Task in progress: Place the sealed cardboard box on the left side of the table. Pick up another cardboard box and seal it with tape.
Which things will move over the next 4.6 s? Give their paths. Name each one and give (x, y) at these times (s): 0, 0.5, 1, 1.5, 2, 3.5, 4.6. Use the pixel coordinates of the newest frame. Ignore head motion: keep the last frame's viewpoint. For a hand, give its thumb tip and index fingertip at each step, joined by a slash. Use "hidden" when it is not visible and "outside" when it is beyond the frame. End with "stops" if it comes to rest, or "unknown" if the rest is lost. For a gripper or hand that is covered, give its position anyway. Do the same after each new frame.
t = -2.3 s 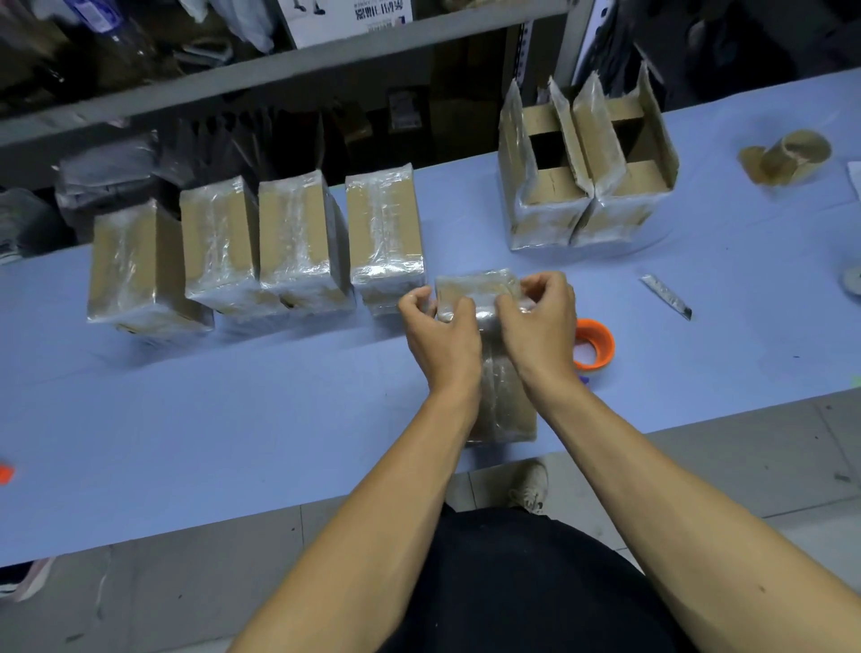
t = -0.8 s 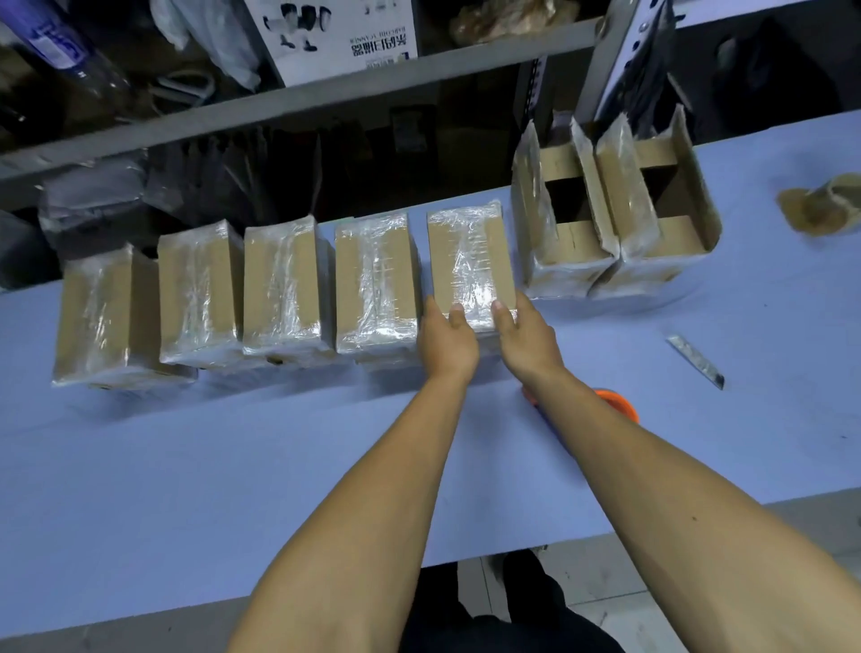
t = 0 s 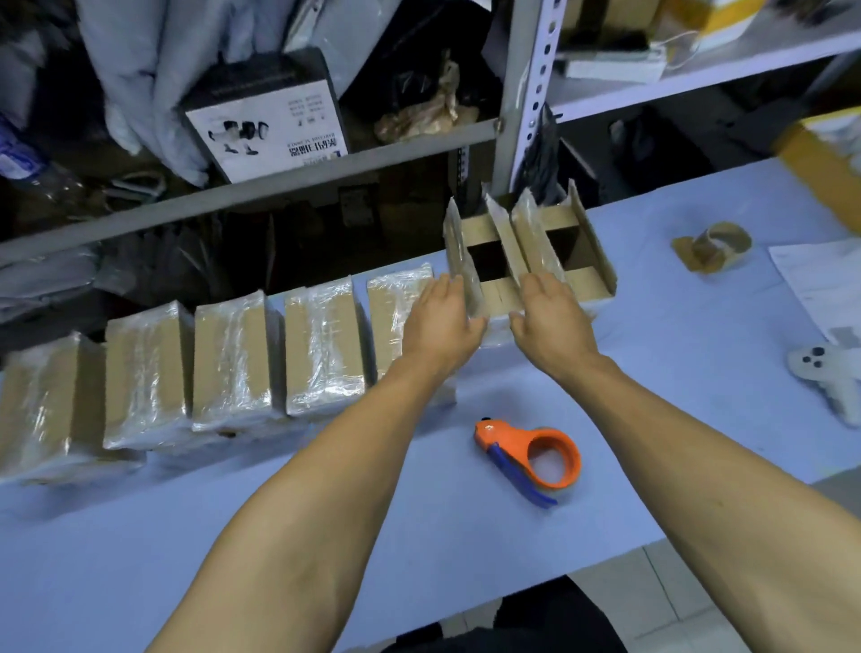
cardboard box with taped flaps: (487, 267) (479, 276) (474, 277) (488, 265) (485, 352) (424, 491) (492, 491)
orange and blue tape dispenser: (530, 458) (530, 458) (530, 458) (530, 458) (530, 458) (528, 439) (472, 450)
left hand: (482, 313)/(459, 281) (477, 306)/(475, 273) (481, 297)/(446, 283) (507, 289)/(477, 267) (456, 422)/(446, 366) (378, 489)/(319, 460) (378, 473)/(393, 467)
right hand: (518, 312)/(524, 283) (525, 305)/(517, 267) (500, 292)/(509, 260) (517, 287)/(515, 275) (510, 318)/(544, 282) (536, 470)/(533, 438) (491, 478)/(475, 435)

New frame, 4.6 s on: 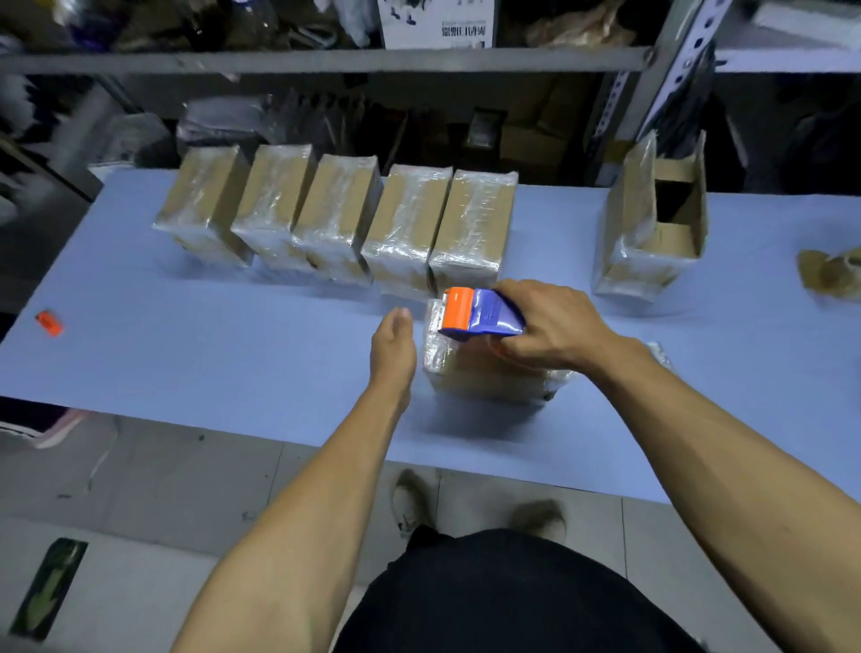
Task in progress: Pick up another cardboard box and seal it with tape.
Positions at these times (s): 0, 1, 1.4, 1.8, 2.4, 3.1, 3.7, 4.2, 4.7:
cardboard box with taped flaps: (491, 358) (491, 358) (491, 358) (490, 361) (501, 360) (501, 351) (507, 344) (520, 345) (526, 339)
orange and blue tape dispenser: (487, 316) (497, 320) (491, 324) (496, 324) (496, 321) (566, 334) (597, 343) (646, 367) (593, 357)
left hand: (407, 314)/(421, 320) (457, 328)/(462, 327) (447, 325)/(451, 326) (436, 343)/(434, 346) (445, 312)/(453, 325) (446, 312)/(452, 330) (514, 318)/(509, 296) (564, 323)/(534, 297) (571, 321)/(542, 320)
right hand: (492, 337)/(494, 305) (499, 349)/(500, 312) (496, 351)/(498, 315) (495, 345)/(495, 310) (498, 335)/(491, 288) (571, 355)/(567, 311) (610, 366)/(597, 314) (662, 395)/(657, 346) (617, 363)/(619, 341)

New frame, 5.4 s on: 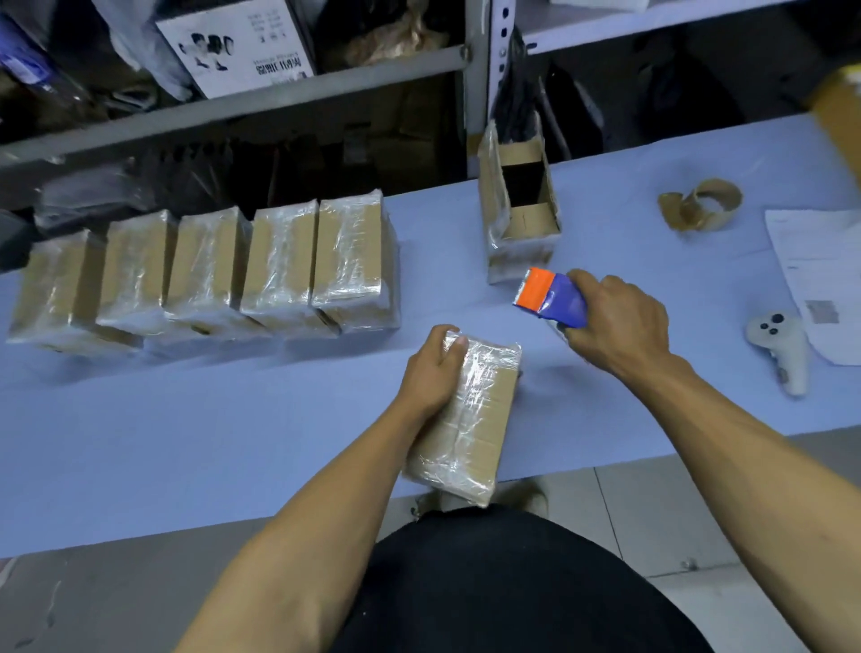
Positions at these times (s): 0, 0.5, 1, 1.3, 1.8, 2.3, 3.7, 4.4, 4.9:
cardboard box with taped flaps: (465, 416) (463, 423) (463, 423) (463, 423) (467, 416) (468, 415) (462, 420) (453, 351) (448, 354)
orange and blue tape dispenser: (556, 299) (510, 314) (526, 317) (559, 357) (567, 361) (568, 359) (533, 349) stops
left hand: (461, 337)/(460, 336) (471, 275)/(487, 296) (435, 290)/(444, 313) (400, 313)/(409, 329) (443, 348)/(428, 372) (480, 322)/(471, 350) (439, 334)/(445, 350) (428, 299)/(432, 305) (434, 299)/(415, 287)
right hand: (566, 325)/(574, 285) (519, 335)/(524, 276) (539, 339)/(542, 283) (566, 376)/(567, 327) (568, 389)/(579, 340) (565, 381)/(574, 327) (492, 345)/(486, 361) (493, 289)/(489, 303) (459, 303)/(475, 281)

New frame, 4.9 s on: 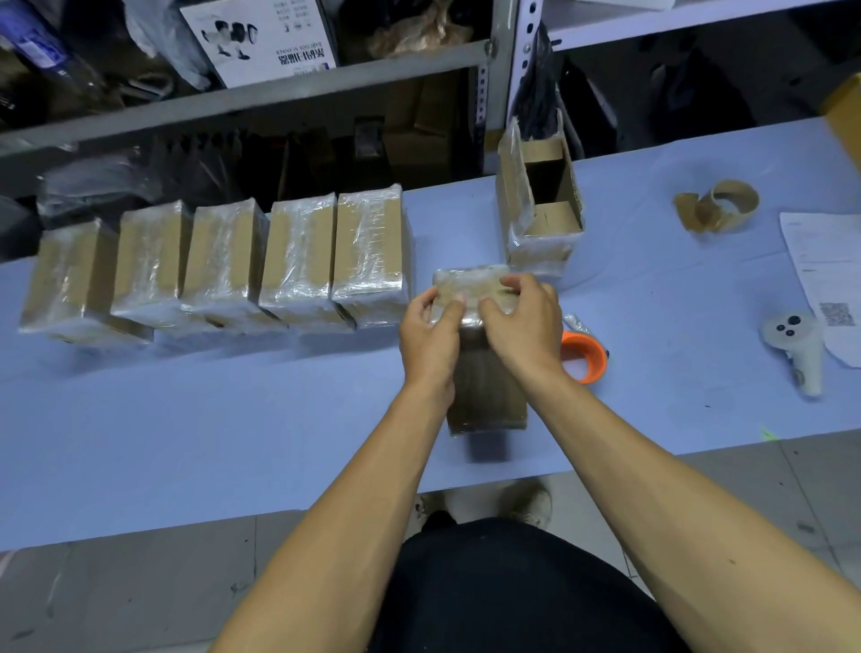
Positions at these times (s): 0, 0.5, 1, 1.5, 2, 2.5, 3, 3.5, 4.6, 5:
cardboard box with taped flaps: (482, 350) (470, 362) (455, 365) (458, 381) (467, 406) (488, 410) stops
orange and blue tape dispenser: (580, 354) (580, 354) (580, 354) (580, 354) (580, 354) (545, 318) (545, 292) (520, 313) (566, 341) (609, 353)
left hand: (461, 296)/(441, 283) (418, 310)/(423, 329) (408, 341)/(378, 320) (451, 351)/(424, 359) (465, 338)/(465, 323) (465, 346)/(467, 340) (474, 257)/(490, 285) (460, 294)/(477, 309) (472, 309)/(467, 342) (482, 326)/(474, 334)
right hand: (487, 300)/(502, 278) (496, 343)/(524, 347) (496, 345)/(526, 322) (502, 338)/(495, 332) (508, 324)/(513, 352) (569, 349)/(560, 328) (527, 317)/(557, 287) (513, 334)/(531, 288) (563, 372)/(576, 333) (612, 379)/(619, 350)

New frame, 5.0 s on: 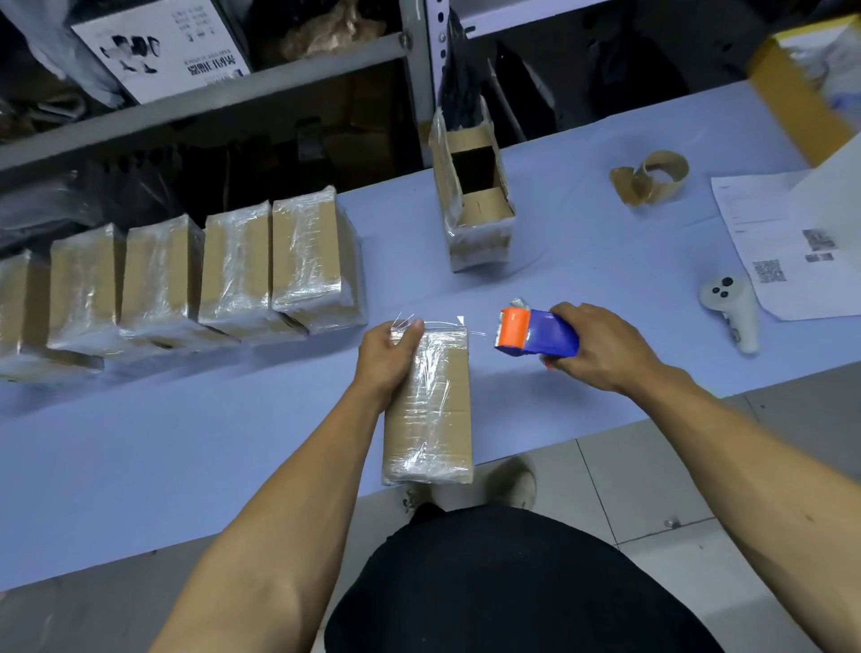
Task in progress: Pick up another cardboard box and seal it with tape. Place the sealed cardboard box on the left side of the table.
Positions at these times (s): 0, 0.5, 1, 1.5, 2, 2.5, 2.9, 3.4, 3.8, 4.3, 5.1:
cardboard box with taped flaps: (429, 403) (429, 404) (436, 405) (404, 342) (410, 341) (412, 344) (419, 366) (403, 306) (394, 261) (383, 221) (378, 227)
orange and blue tape dispenser: (538, 334) (495, 324) (506, 332) stops
left hand: (421, 320)/(417, 328) (420, 318)/(408, 322) (400, 332)/(396, 339) (375, 310)/(372, 311) (387, 301)/(352, 297) (381, 301)/(367, 284) (388, 341)/(383, 328) (379, 295)/(372, 274) (375, 242)/(358, 236) (363, 209)/(339, 208) (438, 201)/(427, 171)
right hand: (549, 358)/(554, 329) (521, 344)/(515, 299) (463, 332)/(451, 341) (425, 297)/(422, 293) (408, 297)/(434, 271) (411, 306)/(436, 260) (440, 342)/(436, 332) (425, 304)/(411, 281) (408, 264)/(422, 245) (394, 230)/(419, 208) (490, 239)/(491, 216)

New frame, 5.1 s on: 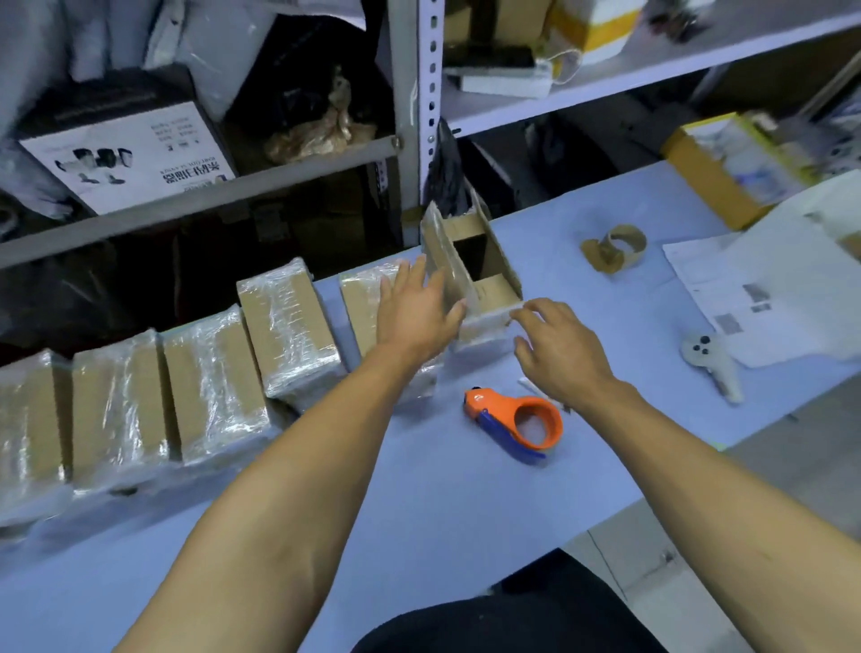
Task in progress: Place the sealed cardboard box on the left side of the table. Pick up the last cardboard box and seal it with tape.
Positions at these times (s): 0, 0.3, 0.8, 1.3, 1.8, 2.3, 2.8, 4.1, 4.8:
cardboard box with taped flaps: (472, 273) (473, 270) (466, 275) (460, 274) (511, 285) (466, 452) (452, 500) (421, 478) (437, 486)
orange and blue tape dispenser: (514, 421) (514, 421) (514, 421) (514, 421) (514, 421) (514, 421) (514, 421) (508, 414) (419, 475)
left hand: (461, 301)/(440, 268) (479, 306)/(464, 271) (478, 292)/(470, 279) (479, 281)/(459, 274) (530, 333)/(519, 310) (492, 555)/(465, 512) (462, 587)/(442, 550) (382, 512)/(355, 503) (384, 517)/(374, 507)
right hand: (522, 336)/(515, 311) (526, 305)/(531, 272) (509, 286)/(504, 286) (498, 272)/(497, 257) (566, 322)/(556, 295) (516, 543)/(515, 488) (470, 531)/(483, 475) (547, 425)/(521, 406) (450, 531)/(426, 466)

